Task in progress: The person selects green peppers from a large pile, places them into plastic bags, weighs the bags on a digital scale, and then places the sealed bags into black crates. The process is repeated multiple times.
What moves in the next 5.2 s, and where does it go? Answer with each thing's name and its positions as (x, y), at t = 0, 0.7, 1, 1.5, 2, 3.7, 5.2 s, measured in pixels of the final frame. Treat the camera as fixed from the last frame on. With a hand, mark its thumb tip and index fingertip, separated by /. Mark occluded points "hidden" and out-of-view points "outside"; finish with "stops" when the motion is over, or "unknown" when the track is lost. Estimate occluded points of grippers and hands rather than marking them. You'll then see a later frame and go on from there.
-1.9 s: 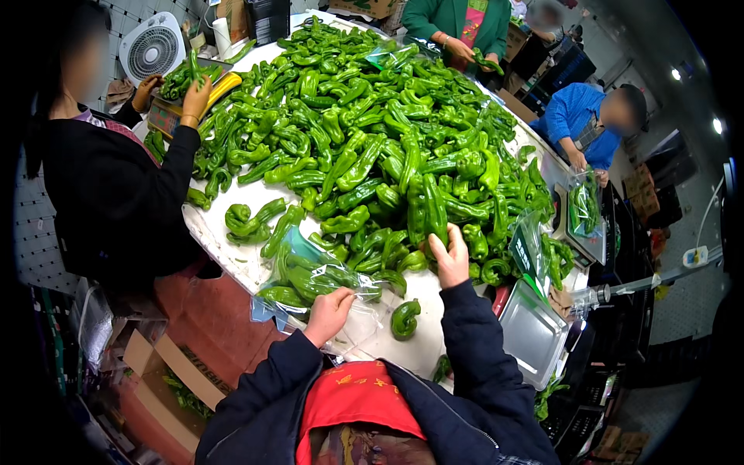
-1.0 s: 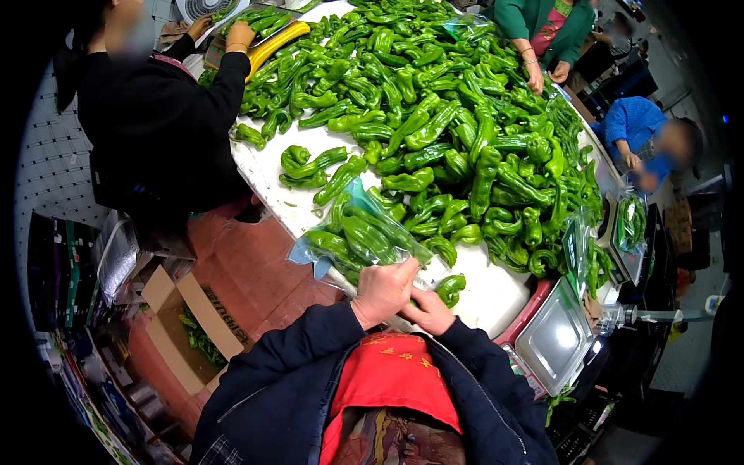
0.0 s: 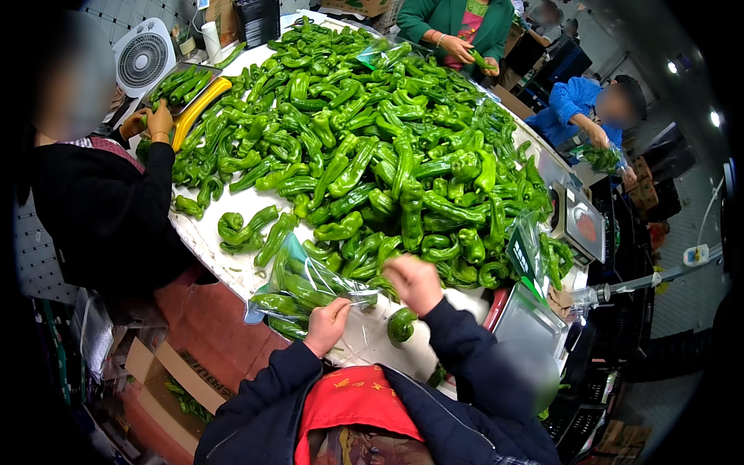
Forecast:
clear printed bag of green peppers: (305, 291) (307, 292) (304, 292) (306, 297) (311, 288) (554, 340) (536, 346)
large wrinkled green pepper: (412, 215) (430, 247) (402, 323) hidden hidden hidden hidden
thick straight green pepper: hidden hidden hidden hidden hidden (587, 409) (529, 398)
left hand: (349, 306)/(350, 305) (350, 304)/(351, 303) (351, 301)/(352, 299) (363, 317)/(362, 313) (359, 308)/(359, 305) (594, 313)/(589, 320) (439, 334)/(435, 337)
right hand: (386, 274)/(387, 268) (439, 255)/(453, 233) (426, 329)/(426, 314) (338, 335)/(332, 331) (382, 313)/(376, 310) (581, 414)/(585, 409) (496, 391)/(496, 385)

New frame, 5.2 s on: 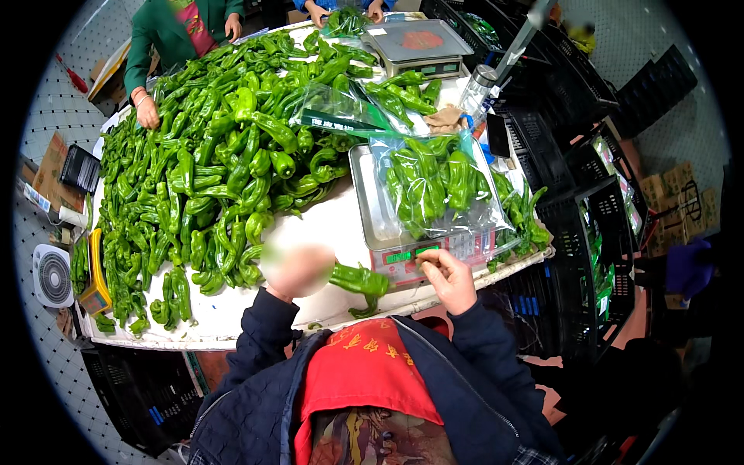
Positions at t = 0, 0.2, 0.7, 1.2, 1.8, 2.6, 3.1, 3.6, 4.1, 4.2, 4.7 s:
thick straight green pepper: (356, 280) (334, 296) (317, 294) stops
slender green pepper with hooked tip: (370, 305) (370, 305) (370, 305) (370, 305) (370, 305) (347, 278) (345, 265) (376, 263) (453, 282) (449, 265) (435, 205)
left hand: (325, 256)/(329, 261) (315, 269)/(320, 274) (330, 269)/(326, 266) (303, 285)/(296, 271) (309, 277)/(306, 270) (343, 289)/(345, 271) (331, 272)/(334, 246) (368, 277)/(372, 242) (426, 244)/(434, 230) (429, 233)/(433, 229) (431, 238)/(430, 240)
right hand: (424, 265)/(420, 258) (415, 273)/(411, 266) (416, 283)/(409, 277) (389, 292)/(383, 288) (375, 310)/(370, 300) (364, 293)/(355, 283) (372, 270)/(369, 259) (403, 282)/(400, 258) (474, 292)/(465, 287) (469, 278)/(458, 272) (447, 209)/(439, 200)

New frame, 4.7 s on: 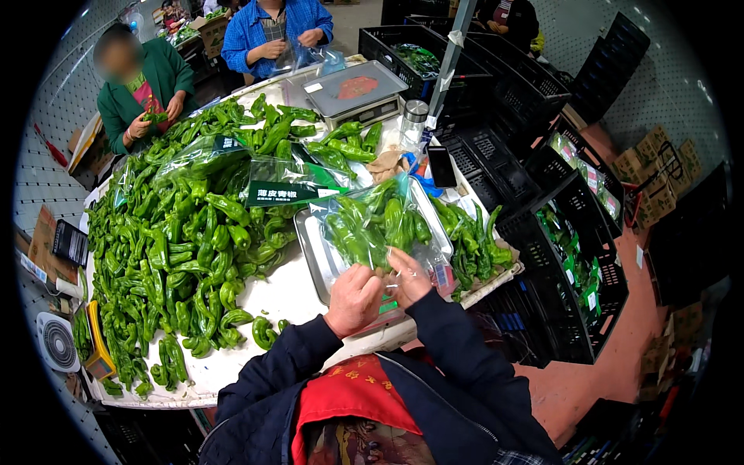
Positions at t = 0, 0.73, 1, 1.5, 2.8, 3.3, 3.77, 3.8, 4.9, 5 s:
left hand: (376, 287)/(373, 290) (374, 296)/(352, 256) (343, 277)/(345, 242) (313, 276)/(319, 247) (327, 307)/(328, 304) (325, 317)/(332, 321) (320, 318)/(328, 321) (318, 314)/(327, 318) (317, 308)/(321, 281) (324, 307)/(336, 285)
right hand: (393, 255)/(385, 246) (442, 283)/(455, 256) (449, 247)/(445, 226) (437, 250)/(426, 237) (443, 304)/(448, 286) (340, 321)/(337, 314) (325, 318)/(329, 314) (325, 318)/(329, 314) (431, 310)/(439, 279) (423, 304)/(425, 275)

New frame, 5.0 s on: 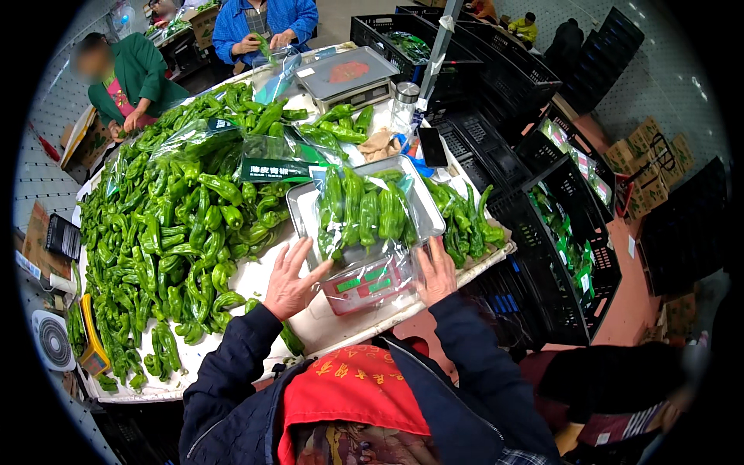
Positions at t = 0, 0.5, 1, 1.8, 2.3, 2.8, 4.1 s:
clear printed bag of green peppers: (366, 214) (366, 204) (366, 205) (365, 229) (364, 226) (397, 202) (406, 274)
left hand: (317, 286)/(329, 262) (306, 232)/(324, 210) (285, 145)/(302, 163) (316, 239)/(309, 232) (322, 217)/(334, 221) (323, 223)/(317, 199) (366, 173)/(381, 178)
right hand: (417, 282)/(418, 252) (432, 219)/(421, 206) (453, 137)/(428, 148) (416, 235)/(421, 230) (408, 212)/(397, 217) (427, 229)/(422, 198) (463, 279)/(449, 262)

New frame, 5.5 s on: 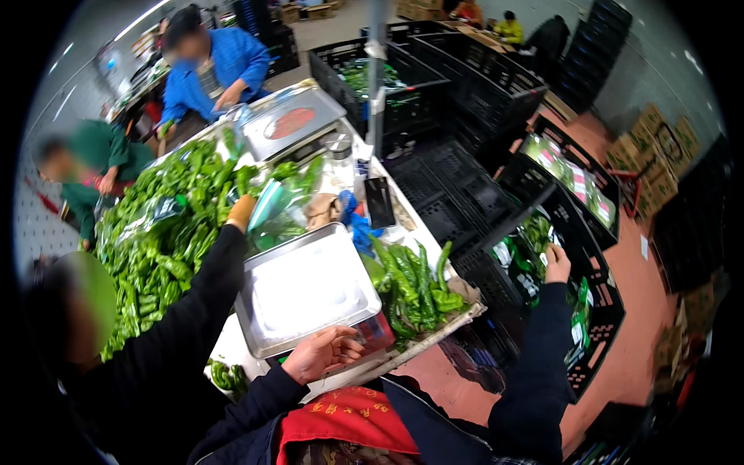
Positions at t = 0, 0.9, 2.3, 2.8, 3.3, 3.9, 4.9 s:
empty clear bag with blue header: hidden hidden (242, 210) (214, 211) (201, 354) (199, 393) (177, 391)
left hand: (335, 329)/(355, 333) (250, 361)/(265, 358) (235, 386)/(243, 384) (231, 377)/(240, 374) (210, 363)/(218, 355) (204, 386)/(214, 376) (189, 403)/(199, 383)
right hand: (547, 251)/(546, 248) (317, 241)/(315, 243) (270, 226)/(278, 218) (244, 220)/(247, 220) (240, 388)/(231, 380) (228, 375)/(229, 366) (217, 377)/(214, 371)

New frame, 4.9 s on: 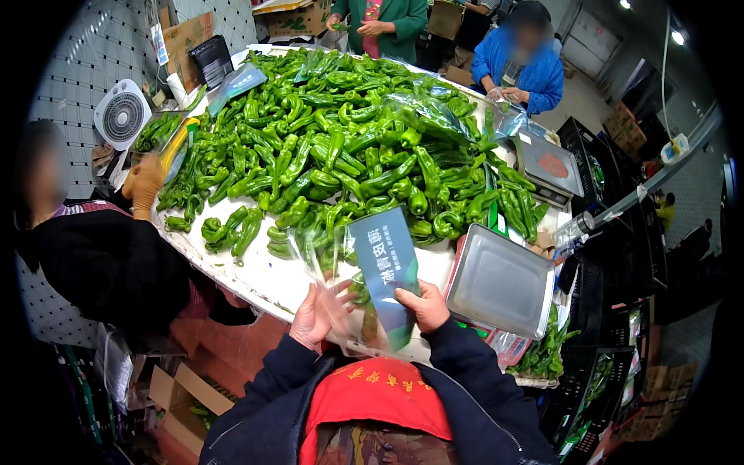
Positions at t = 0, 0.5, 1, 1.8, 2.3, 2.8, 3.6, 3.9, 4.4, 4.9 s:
empty clear bag with blue header: (360, 277) (387, 247) (400, 278) (392, 248) stops
sealed pepper bag with green header: (428, 117) (428, 117) (428, 117) (431, 121) (445, 108) (404, 249) (436, 281) (456, 304) (544, 336) (598, 416)
left hand: (309, 282)/(334, 273) (333, 282)/(346, 283) (340, 284)/(353, 286) (319, 297)/(330, 304) (346, 227)/(367, 232) (363, 230)/(390, 220) (384, 243)/(418, 246) (424, 254)/(455, 266) (521, 301)/(521, 294) (538, 326)/(533, 333)
right hand: (395, 293)/(387, 283) (433, 260)/(438, 244) (422, 222)/(417, 214) (407, 113)/(408, 105) (481, 95)/(472, 88) (470, 297)/(465, 279) (494, 314)/(474, 304) (480, 333)/(476, 316) (542, 372)/(548, 359) (591, 435)/(590, 437)

